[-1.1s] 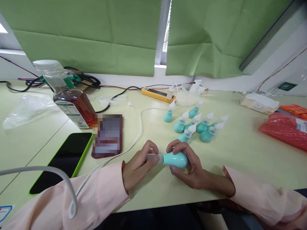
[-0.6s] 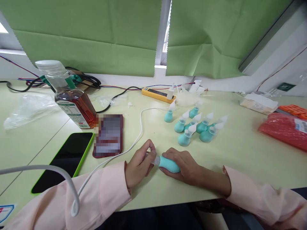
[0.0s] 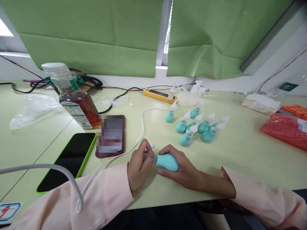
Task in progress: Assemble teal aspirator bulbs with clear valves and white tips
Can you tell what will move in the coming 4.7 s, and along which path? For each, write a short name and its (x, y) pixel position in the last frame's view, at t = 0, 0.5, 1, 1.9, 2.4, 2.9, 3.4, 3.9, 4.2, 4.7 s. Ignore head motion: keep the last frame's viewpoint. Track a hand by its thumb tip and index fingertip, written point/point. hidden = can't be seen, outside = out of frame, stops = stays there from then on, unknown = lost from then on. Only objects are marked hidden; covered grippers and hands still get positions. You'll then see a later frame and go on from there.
teal aspirator bulb: (168, 162) (168, 159) (182, 154) (186, 164) (183, 155) (177, 158) (179, 153) (181, 154) (183, 158) (182, 157)
clear plastic valve: (153, 159) (153, 158) (163, 150) (167, 159) (165, 157) (162, 153) (164, 148) (164, 147) (166, 150) (165, 154)
white aspirator tip: hidden hidden hidden (156, 156) (156, 156) (155, 148) (156, 144) (155, 145) (156, 148) (156, 153)
left hand: (151, 149)/(149, 157) (155, 150)/(153, 157) (150, 149)/(156, 143) (163, 166)/(162, 156) (162, 163)/(162, 156) (160, 149)/(160, 158) (156, 144)/(157, 145) (157, 146)/(155, 141) (159, 151)/(160, 146) (159, 159)/(161, 153)
right hand: (158, 170)/(160, 158) (160, 164)/(160, 158) (172, 156)/(174, 148) (178, 167)/(172, 157) (174, 162)/(172, 155) (170, 148)/(171, 161) (172, 152)/(174, 155) (173, 156)/(173, 150) (178, 157)/(174, 153) (175, 159)/(170, 152)

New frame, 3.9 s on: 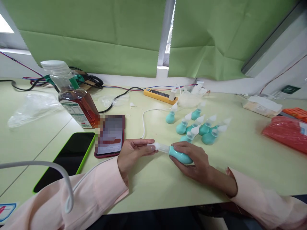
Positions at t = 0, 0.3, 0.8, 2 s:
clear plastic valve: (165, 149) (167, 152) (166, 155) (163, 160)
white aspirator tip: (155, 146) (157, 150) (157, 155) (155, 159)
left hand: (157, 148)/(156, 143) (160, 153)/(160, 147) (159, 161)/(162, 155) (161, 166)/(163, 158)
right hand: (173, 158)/(174, 152) (179, 159)/(175, 155) (175, 161)/(171, 154) (170, 165)/(166, 160)

